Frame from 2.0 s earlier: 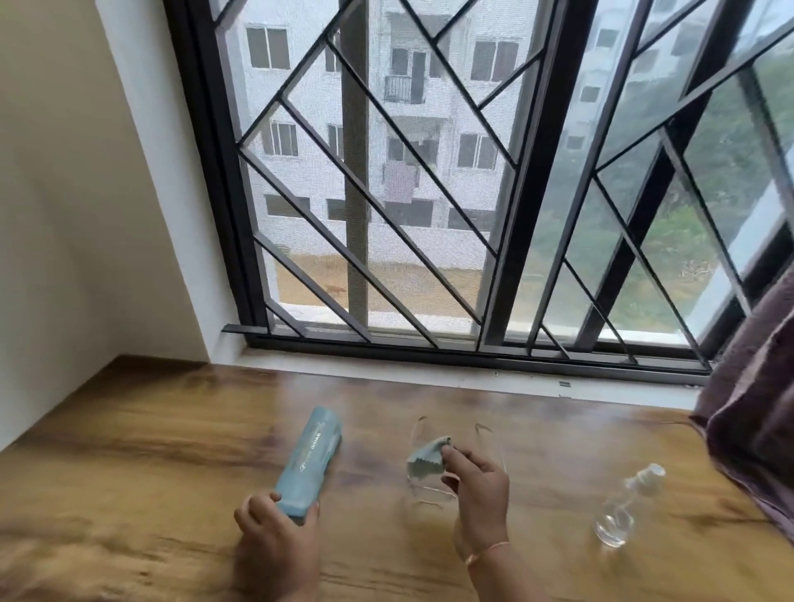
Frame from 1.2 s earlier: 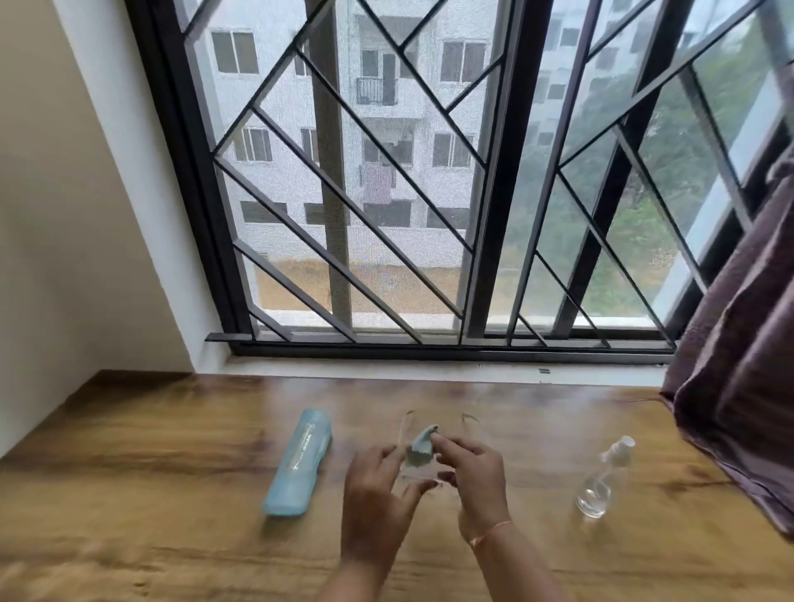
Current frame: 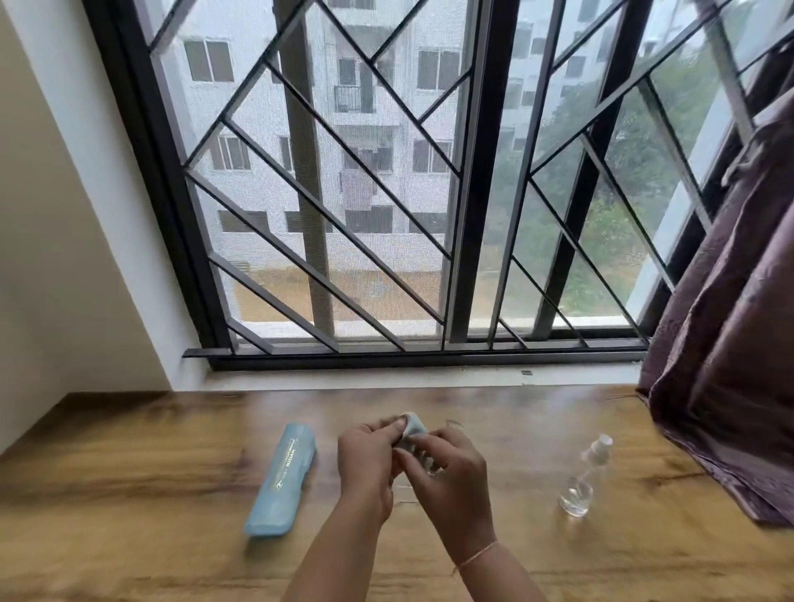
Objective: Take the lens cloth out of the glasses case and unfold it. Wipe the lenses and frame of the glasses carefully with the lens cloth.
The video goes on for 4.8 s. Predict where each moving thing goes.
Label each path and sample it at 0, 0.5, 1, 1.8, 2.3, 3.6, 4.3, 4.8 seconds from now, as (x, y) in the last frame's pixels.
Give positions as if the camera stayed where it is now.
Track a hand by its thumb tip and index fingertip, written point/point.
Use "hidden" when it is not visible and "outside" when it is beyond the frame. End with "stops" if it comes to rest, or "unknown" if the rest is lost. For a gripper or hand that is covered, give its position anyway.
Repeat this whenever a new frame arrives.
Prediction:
pale green lens cloth: (413, 436) (410, 443) (419, 452) (472, 448) (478, 468) (520, 430) (446, 400) (444, 362)
clear-framed glasses: (418, 493) (418, 493) (418, 493) (418, 493) (418, 493) (436, 442) (475, 371) (475, 354)
left hand: (406, 428)/(411, 423) (403, 417)/(401, 410) (399, 421)/(399, 406) (450, 411)/(446, 418) (465, 368)/(467, 374) (397, 456)/(402, 448) (410, 383)/(422, 375) (398, 356)/(414, 343)
right hand: (399, 451)/(403, 444) (416, 436)/(421, 442) (436, 431)/(433, 436) (489, 398)/(486, 405) (505, 484)/(451, 428) (533, 424)/(496, 401) (422, 401)/(430, 377) (447, 344)/(426, 344)

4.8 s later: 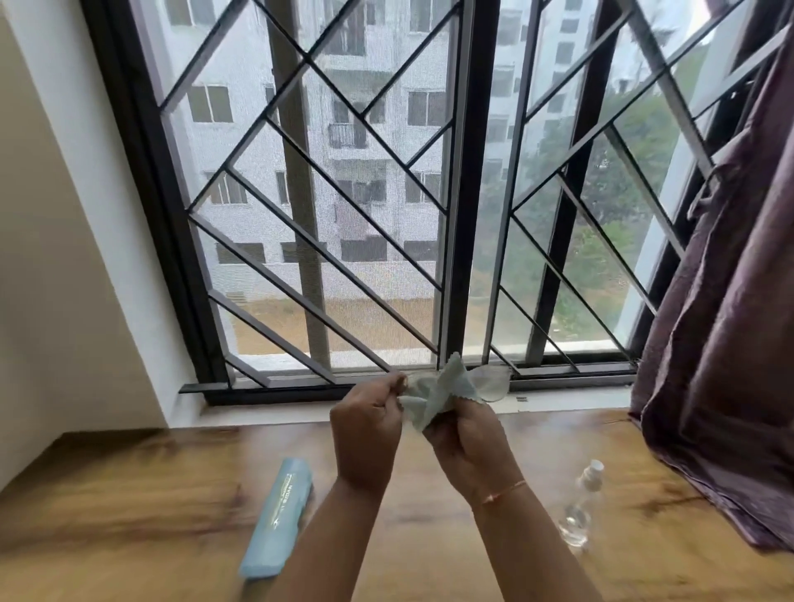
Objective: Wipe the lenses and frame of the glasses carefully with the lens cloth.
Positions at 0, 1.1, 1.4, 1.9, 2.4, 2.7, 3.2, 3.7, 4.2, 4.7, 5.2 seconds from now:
pale green lens cloth: (435, 392) (424, 389) (433, 367) (481, 385) (471, 365) (481, 361) (475, 372) (500, 410) (455, 413) (503, 401) (518, 388)
clear-framed glasses: (462, 385) (455, 373) (450, 351) (430, 352) (436, 353) (434, 351) (439, 361) (415, 356) (399, 331) (416, 372) (429, 381)
left hand: (391, 387)/(407, 374) (382, 382)/(401, 369) (374, 369)/(395, 351) (367, 354)/(371, 341) (370, 363)/(376, 348) (367, 363)/(375, 347) (368, 365)/(378, 350) (350, 364)/(342, 345) (410, 391)/(410, 380) (353, 379)/(341, 348) (364, 361)/(377, 343)
right hand: (437, 375)/(417, 375) (404, 399)/(408, 373) (439, 342)/(421, 345) (465, 373)/(456, 363) (461, 375)/(461, 369) (485, 325)/(462, 362) (468, 376)/(457, 367) (502, 386)/(473, 384) (433, 412)/(426, 386) (480, 384)/(480, 402) (499, 372)/(495, 381)

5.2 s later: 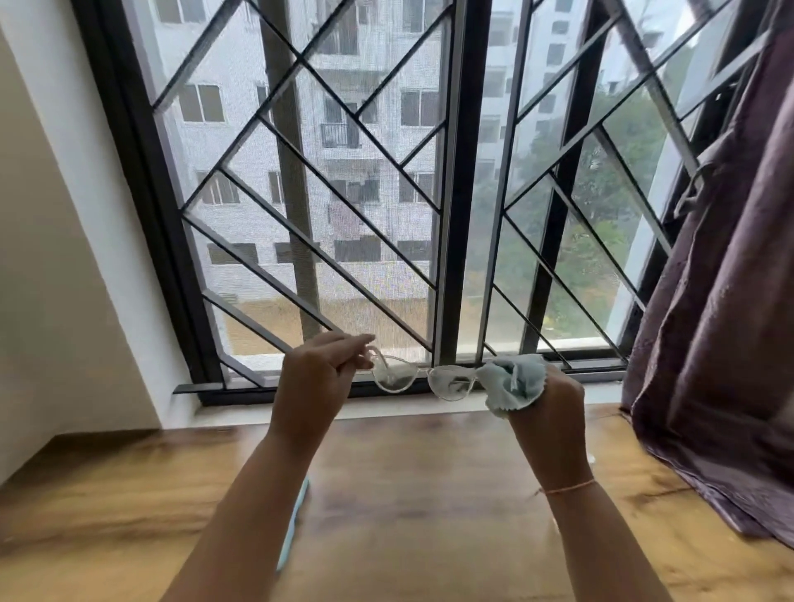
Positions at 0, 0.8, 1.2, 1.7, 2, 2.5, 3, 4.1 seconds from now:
pale green lens cloth: (511, 382) (478, 496) (438, 444) (392, 347) (405, 355) (391, 347) (393, 324) (431, 348)
clear-framed glasses: (424, 375) (413, 373) (414, 372) (435, 349) (436, 352) (437, 351) (437, 344) (413, 359)
left hand: (360, 358)/(373, 340) (354, 377)/(359, 369) (354, 377)/(361, 369) (361, 360)/(372, 349) (362, 355)/(374, 347) (357, 348)/(369, 336) (356, 345)/(369, 330) (343, 347)/(357, 339)
right hand: (493, 367)/(488, 377) (489, 476)/(464, 479) (444, 445)/(426, 435) (389, 370)/(381, 353) (406, 373)/(398, 363) (381, 355)/(379, 369) (380, 346)/(373, 347) (445, 360)/(435, 345)

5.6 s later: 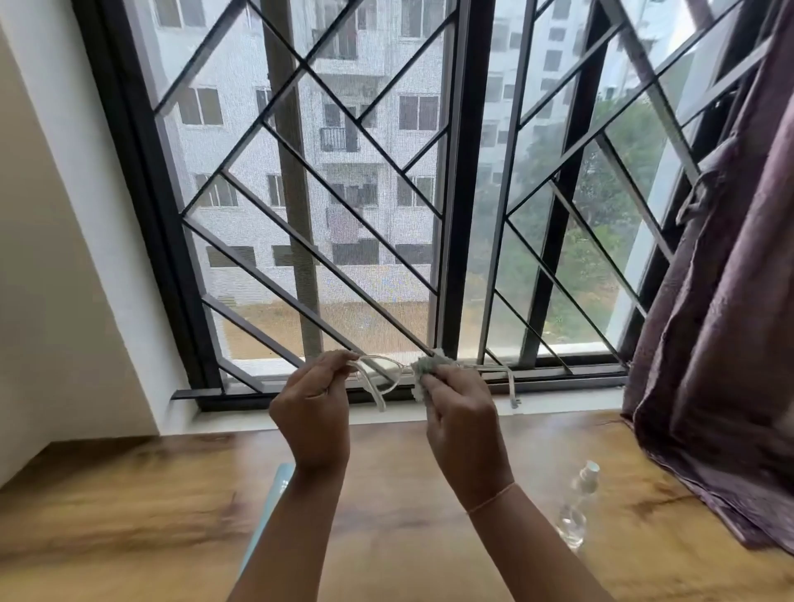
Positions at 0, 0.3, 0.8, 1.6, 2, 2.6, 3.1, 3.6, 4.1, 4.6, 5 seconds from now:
pale green lens cloth: (429, 371) (438, 352) (427, 386) (433, 394) (434, 382) (417, 378) (413, 376) (461, 370) (413, 372) (486, 381) (421, 372)
clear-framed glasses: (413, 372) (407, 367) (400, 381) (400, 391) (411, 384) (425, 356) (430, 363) (432, 371) (436, 354) (428, 358) (437, 352)
left hand: (344, 360)/(358, 351) (332, 356)/(345, 351) (329, 362)/(342, 354) (335, 375)/(340, 365) (352, 378)/(357, 368) (400, 394)/(399, 400) (411, 373)/(405, 391) (397, 376)/(394, 390) (405, 367)/(403, 380) (384, 373)/(391, 369) (408, 363)/(410, 367)
right hand: (430, 390)/(424, 374) (458, 389)/(447, 355) (429, 414)/(427, 404) (437, 418)/(436, 404) (427, 409)/(430, 390) (437, 389)/(423, 360) (429, 370)/(421, 376) (479, 369)/(466, 369) (427, 378)/(414, 366) (505, 392)/(493, 368) (439, 367)/(421, 355)

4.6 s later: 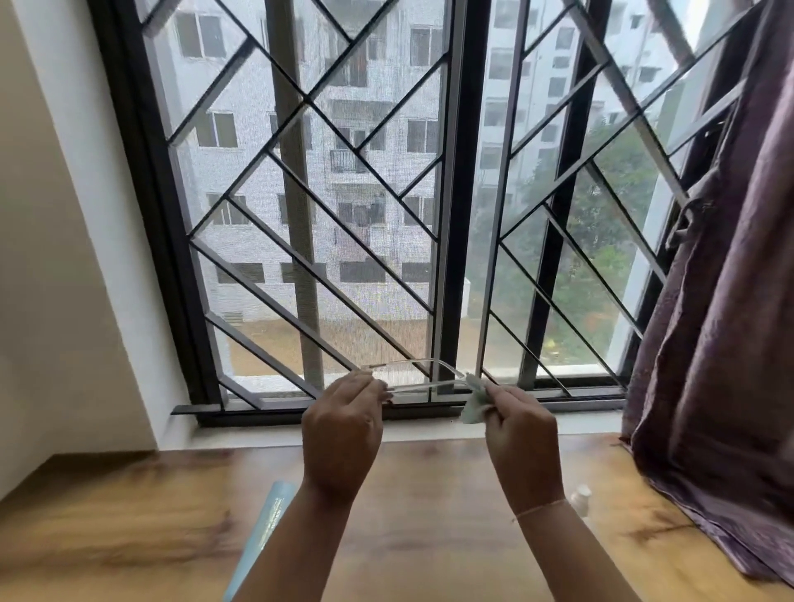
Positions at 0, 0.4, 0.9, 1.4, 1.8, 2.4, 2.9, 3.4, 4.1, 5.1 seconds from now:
pale green lens cloth: (475, 401) (408, 391) (475, 404) (414, 402) (469, 404) (449, 428) (446, 433) (469, 395) (472, 377) (499, 393)
clear-framed glasses: (417, 377) (425, 371) (416, 380) (420, 375) (411, 382) (389, 424) (395, 438) (403, 448) (385, 455) (411, 425)
left hand: (374, 391)/(381, 388) (397, 382)/(399, 386) (372, 390)/(377, 384) (388, 382)/(395, 391) (369, 390)/(377, 393) (329, 412)/(324, 400) (332, 419)/(338, 414) (342, 422)/(348, 416) (323, 400)/(337, 414) (389, 438)/(393, 433)
right hand: (493, 413)/(482, 388) (424, 386)/(408, 374) (500, 418)/(483, 387) (431, 403)/(416, 379) (496, 413)/(476, 385) (453, 449)/(443, 431) (444, 445)/(440, 433) (466, 401)/(464, 390) (465, 380)/(465, 369) (494, 388)/(498, 377)

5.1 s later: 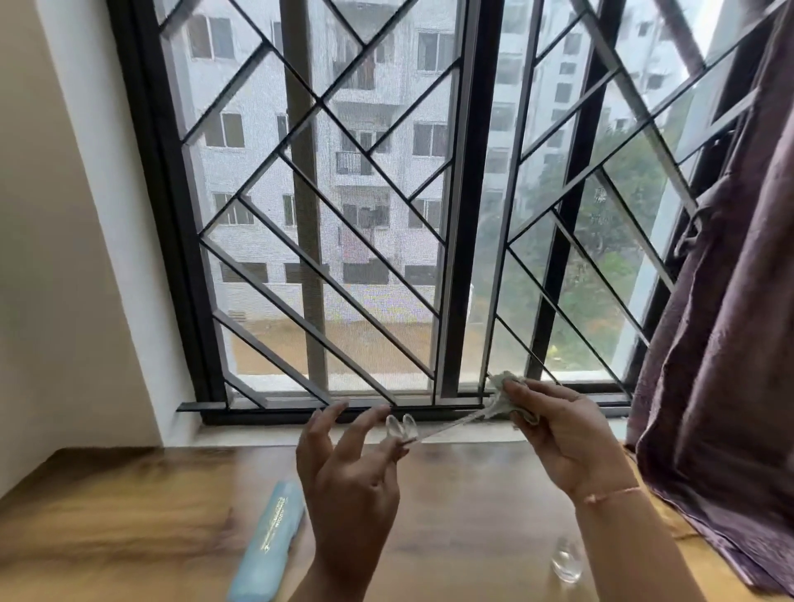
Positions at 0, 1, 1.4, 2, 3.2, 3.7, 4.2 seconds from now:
pale green lens cloth: (507, 397) (406, 426) (472, 391) (402, 417) (508, 447) (528, 573) (527, 595)
clear-framed glasses: (418, 427) (415, 405) (402, 399) (403, 400) (382, 421) (398, 464) (400, 469)
left hand: (396, 439)/(401, 434) (378, 408)/(394, 415) (348, 398)/(372, 398) (367, 405)/(383, 405) (335, 414)/(339, 407) (348, 459)/(340, 454) (350, 471)/(345, 454)
right hand: (502, 392)/(506, 381) (415, 422)/(411, 413) (482, 395)/(474, 381) (401, 414)/(394, 412) (508, 441)/(507, 432) (531, 580)/outside outside/(512, 590)

